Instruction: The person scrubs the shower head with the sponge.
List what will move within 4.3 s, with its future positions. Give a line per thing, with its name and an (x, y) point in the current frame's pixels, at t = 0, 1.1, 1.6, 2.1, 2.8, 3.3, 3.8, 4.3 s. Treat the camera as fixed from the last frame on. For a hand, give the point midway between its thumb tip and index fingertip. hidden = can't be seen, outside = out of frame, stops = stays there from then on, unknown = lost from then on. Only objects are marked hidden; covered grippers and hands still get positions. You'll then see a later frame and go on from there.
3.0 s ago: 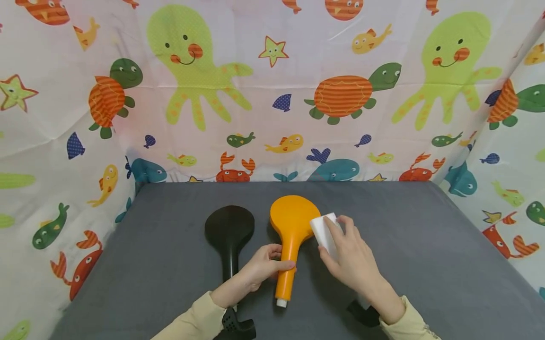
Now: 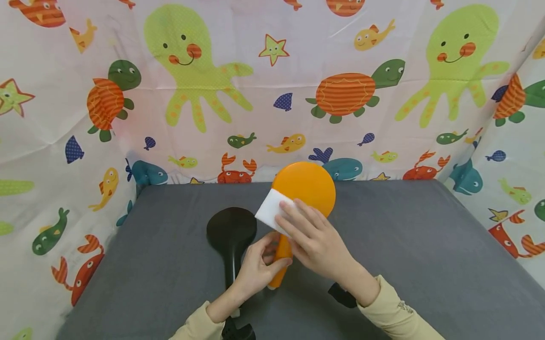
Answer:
white sponge: (278, 212) (325, 168) (295, 201) (289, 207) (289, 207) (315, 182) (309, 173) (270, 200)
right hand: (287, 225) (322, 179) (303, 214) (298, 219) (296, 220) (313, 197) (310, 186) (280, 212)

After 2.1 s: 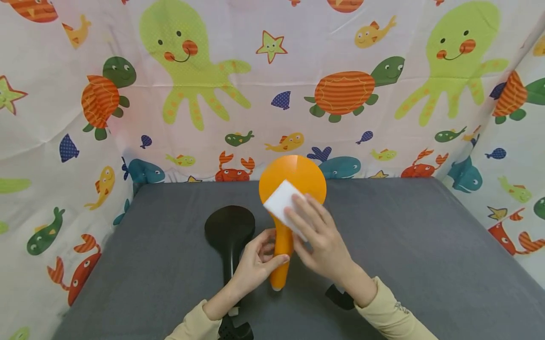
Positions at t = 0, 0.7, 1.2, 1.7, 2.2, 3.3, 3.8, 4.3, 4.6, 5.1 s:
white sponge: (287, 207) (287, 207) (313, 182) (307, 172) (268, 200) (324, 176) (304, 194) (285, 217) (323, 174) (301, 207)
right hand: (296, 219) (294, 220) (311, 196) (308, 185) (278, 212) (321, 194) (310, 209) (297, 225) (324, 188) (306, 217)

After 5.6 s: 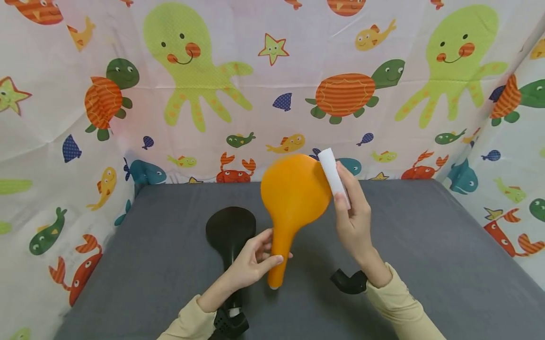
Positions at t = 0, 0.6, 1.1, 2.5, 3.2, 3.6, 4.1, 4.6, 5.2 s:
orange shower head: (290, 210) (299, 217) (294, 209) (298, 218) (294, 219) (293, 217) (291, 217) (288, 216) (289, 208)
white sponge: (334, 178) (334, 166) (342, 180) (352, 185) (343, 180) (287, 212) (303, 197) (332, 177) (337, 184)
left hand: (289, 244) (288, 243) (285, 240) (277, 232) (272, 228) (269, 228) (269, 229) (271, 227) (275, 230)
right hand: (336, 182) (344, 171) (349, 182) (353, 183) (333, 195) (293, 223) (302, 213) (321, 195) (332, 198)

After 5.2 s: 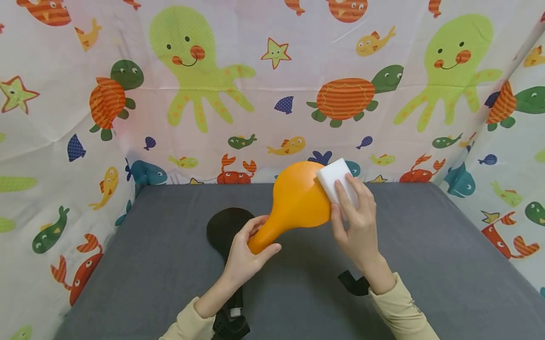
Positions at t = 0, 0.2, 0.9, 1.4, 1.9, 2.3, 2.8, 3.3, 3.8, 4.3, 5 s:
orange shower head: (290, 208) (291, 212) (291, 225) (293, 223) (296, 224) (290, 221) (288, 219) (289, 219) (277, 204) stops
white sponge: (338, 184) (329, 193) (318, 180) (334, 174) (311, 194) (309, 205) (324, 198) (315, 202) (273, 269) (264, 259) (267, 270)
left hand: (276, 230) (276, 230) (288, 237) (290, 239) (289, 240) (287, 237) (286, 236) (287, 233) (278, 226) unknown
right hand: (332, 198) (326, 209) (312, 197) (323, 187) (313, 206) (312, 213) (321, 208) (309, 213) (281, 274) (274, 269) (277, 279)

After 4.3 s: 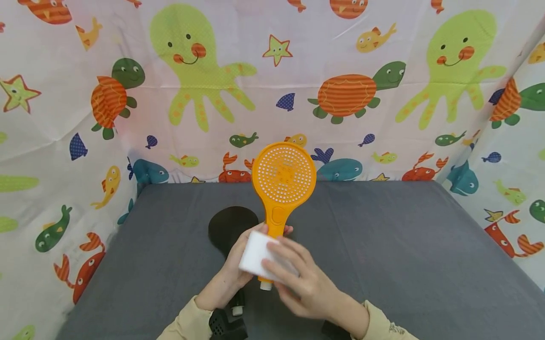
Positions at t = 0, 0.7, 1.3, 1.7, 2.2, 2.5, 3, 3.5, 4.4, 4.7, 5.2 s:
white sponge: (265, 257) (269, 268) (272, 248) (272, 267) (288, 224) (265, 288) (287, 220) (274, 244) (269, 241) (280, 218) (269, 255)
right hand: (275, 267) (278, 277) (278, 262) (282, 274) (292, 240) (275, 291) (290, 237) (280, 261) (277, 255) (282, 238) (279, 265)

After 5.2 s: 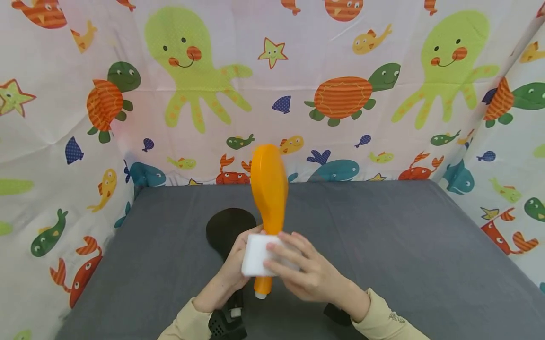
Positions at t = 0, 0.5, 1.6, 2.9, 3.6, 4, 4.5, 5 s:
orange shower head: (272, 207) (266, 205) (265, 202) (262, 202) (263, 200) (264, 203) (262, 203) (271, 205)
white sponge: (267, 256) (264, 267) (265, 255) (261, 272) (259, 254) (265, 238) (263, 266) (275, 210)
left hand: (274, 232) (271, 229) (269, 228) (267, 225) (265, 227) (269, 228) (267, 223) (272, 224)
right hand: (276, 266) (273, 276) (274, 267) (271, 280) (268, 265) (272, 253) (271, 274) (276, 234)

